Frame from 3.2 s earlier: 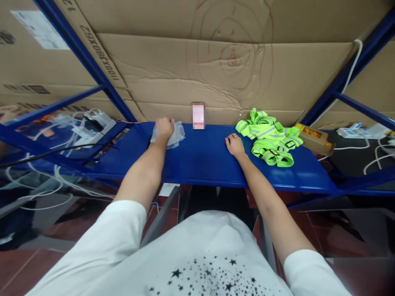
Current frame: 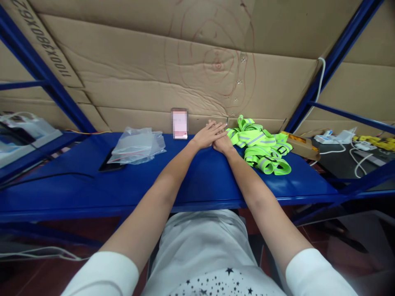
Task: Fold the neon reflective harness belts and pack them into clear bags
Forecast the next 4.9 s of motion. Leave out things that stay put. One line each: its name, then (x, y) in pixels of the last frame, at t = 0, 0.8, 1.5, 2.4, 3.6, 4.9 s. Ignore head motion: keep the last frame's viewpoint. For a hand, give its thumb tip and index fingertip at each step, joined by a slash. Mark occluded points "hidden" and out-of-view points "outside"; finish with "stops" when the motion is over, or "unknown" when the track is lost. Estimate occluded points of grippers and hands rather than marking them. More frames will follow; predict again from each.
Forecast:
left hand: (214, 139)/(227, 133) (216, 139)/(221, 133) (216, 139)/(219, 132) (215, 141)/(219, 135) (204, 159)/(207, 160) (188, 144)/(188, 131)
right hand: (213, 140)/(209, 125) (214, 142)/(211, 139) (215, 142)/(214, 141) unknown

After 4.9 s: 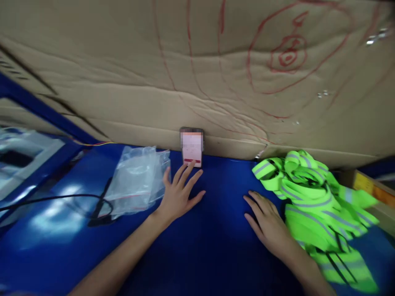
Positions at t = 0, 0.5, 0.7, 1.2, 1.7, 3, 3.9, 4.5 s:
neon reflective harness belt with black buckle: hidden hidden hidden (311, 172) (348, 205) (220, 276) (220, 260) (215, 261)
left hand: (201, 190)/(203, 172) (209, 216)/(218, 209) (209, 218)/(217, 215) (210, 218)/(217, 215) (206, 230)/(208, 214) (214, 265)/(216, 202) (211, 241)/(209, 199) (211, 242)/(218, 226)
right hand: (246, 215)/(241, 197) (291, 191)/(311, 167) (305, 183)/(311, 167) (315, 175)/(320, 171) outside/(374, 184) (233, 221)/(230, 213) (238, 217)/(229, 216) (223, 238)/(222, 210)

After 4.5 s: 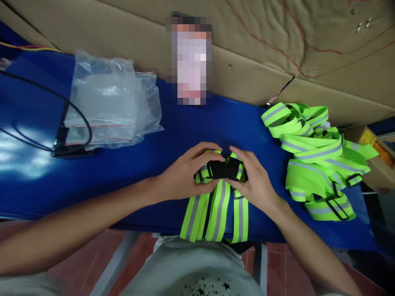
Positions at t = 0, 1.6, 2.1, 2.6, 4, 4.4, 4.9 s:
neon reflective harness belt with black buckle: (219, 193) hidden hidden hidden (266, 180) (257, 164) (344, 145)

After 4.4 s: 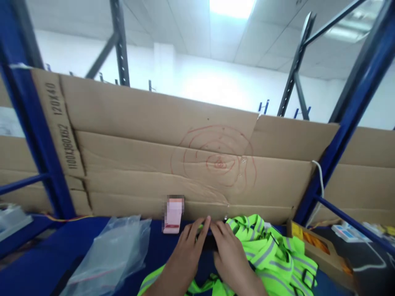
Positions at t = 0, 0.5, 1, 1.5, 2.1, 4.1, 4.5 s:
neon reflective harness belt with black buckle: (207, 275) (210, 252) (197, 253) (209, 257) (198, 258) (205, 246) (208, 244)
left hand: (195, 244)/(210, 219) (211, 242)/(208, 213) (191, 256)/(207, 223) (217, 240)/(218, 230) (209, 234)/(208, 224) (196, 235)/(216, 239) (207, 245)/(222, 238)
right hand: (222, 252)/(207, 222) (214, 265)/(211, 213) (220, 237)/(208, 216) (218, 224)/(215, 219) (211, 236)/(207, 214) (218, 237)/(210, 226) (229, 243)/(219, 209)

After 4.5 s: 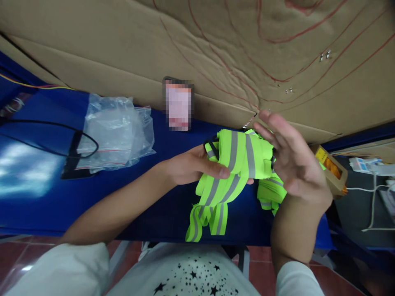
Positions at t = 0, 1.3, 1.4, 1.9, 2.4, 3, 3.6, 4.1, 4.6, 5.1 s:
neon reflective harness belt with black buckle: (233, 169) (226, 158) (224, 155) (225, 161) (220, 161) (225, 161) (225, 154) (222, 147) (217, 140) (208, 145)
left hand: (235, 177)/(254, 163) (241, 170)/(242, 154) (239, 159)/(242, 149) (218, 145)/(235, 138) (221, 174)/(232, 141) (223, 172)/(236, 164) (225, 167)/(232, 158) (226, 160)/(228, 143) (213, 144)/(216, 138) (225, 148)/(225, 138)
right hand: (280, 186)/(269, 120) (235, 160)/(234, 141) (234, 155)/(234, 136) (242, 150)/(229, 133) (227, 162)/(228, 128) (227, 160)/(227, 139) (241, 153)/(227, 134) (238, 152)/(239, 124) (227, 149)/(222, 129) (213, 170)/(212, 145)

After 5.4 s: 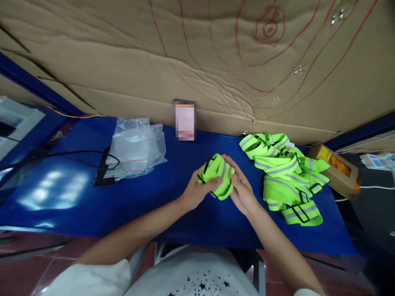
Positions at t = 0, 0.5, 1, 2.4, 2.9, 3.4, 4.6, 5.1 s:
neon reflective harness belt with black buckle: (217, 176) (216, 189) (216, 187) (231, 190) (226, 192) (221, 188) (220, 191) (213, 209)
clear plastic zip bag: hidden hidden (132, 150) (193, 181) (192, 184) (193, 185) (205, 191) (202, 213)
left hand: (223, 177)/(223, 158) (168, 179)/(165, 160) (135, 163)/(140, 160) (218, 206)/(222, 166) (221, 205)/(223, 176) (220, 206)/(221, 172) (232, 208)/(231, 176) (223, 178)/(228, 178)
right hand: (229, 175)/(227, 158) (218, 183)/(216, 177) (218, 182)/(217, 176) (228, 185)/(229, 181) (230, 177)/(231, 177) (225, 187)/(223, 175) (225, 215)/(219, 188) (223, 191)/(219, 192)

